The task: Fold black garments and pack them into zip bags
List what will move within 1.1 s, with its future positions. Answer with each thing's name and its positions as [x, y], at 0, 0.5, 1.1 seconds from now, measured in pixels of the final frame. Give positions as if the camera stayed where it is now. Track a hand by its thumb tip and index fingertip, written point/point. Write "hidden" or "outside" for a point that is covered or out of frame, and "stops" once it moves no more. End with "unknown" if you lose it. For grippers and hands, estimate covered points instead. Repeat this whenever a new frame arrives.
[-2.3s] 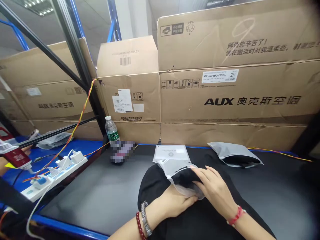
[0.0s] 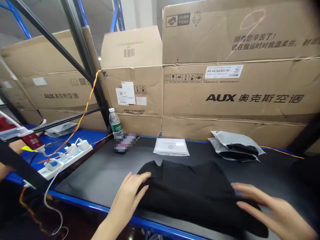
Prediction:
left hand: [143, 189]/[151, 178] [167, 163]/[171, 161] [164, 176]/[166, 176]
right hand: [236, 200]/[226, 182] [213, 162]/[209, 165] [233, 190]/[222, 186]

